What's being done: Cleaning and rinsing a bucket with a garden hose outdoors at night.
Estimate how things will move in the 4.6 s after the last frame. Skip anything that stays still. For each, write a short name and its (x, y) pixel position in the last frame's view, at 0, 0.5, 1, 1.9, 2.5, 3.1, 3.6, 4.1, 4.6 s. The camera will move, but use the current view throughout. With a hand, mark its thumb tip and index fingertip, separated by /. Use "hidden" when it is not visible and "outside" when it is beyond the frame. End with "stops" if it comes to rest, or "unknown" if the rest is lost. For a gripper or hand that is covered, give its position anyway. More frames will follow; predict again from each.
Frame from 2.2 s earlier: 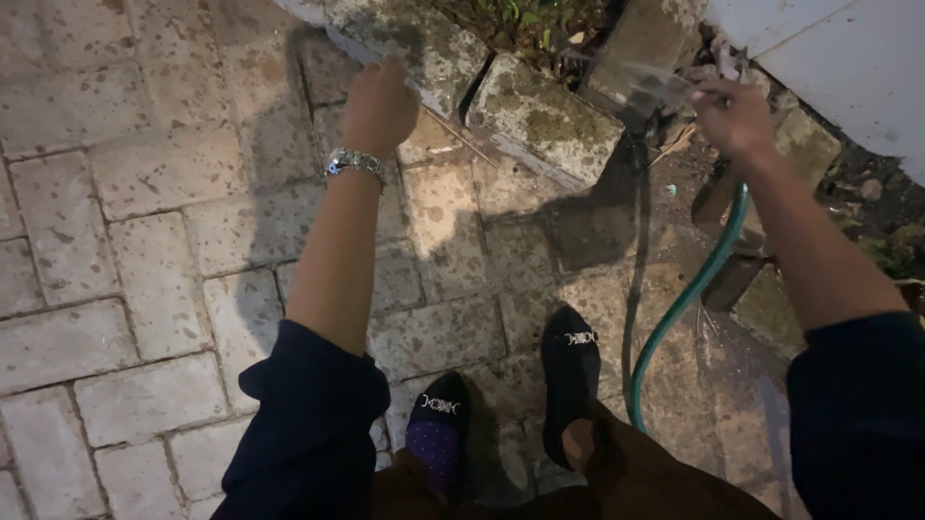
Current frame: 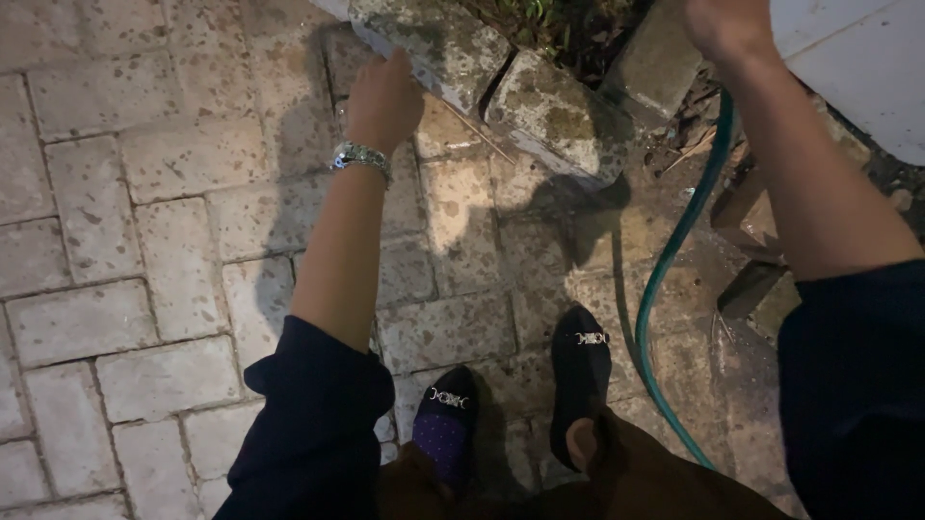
green garden hose: (669, 257) hidden hidden (684, 266) (685, 268) (693, 272) (691, 283) (676, 283) hidden
left hand: (412, 82)/(404, 65) (417, 85)/(404, 66) (408, 98)/(404, 87) (410, 111)/(405, 97) (404, 107)/(392, 77) (405, 107)/(396, 84) (405, 110)/(392, 89) stops

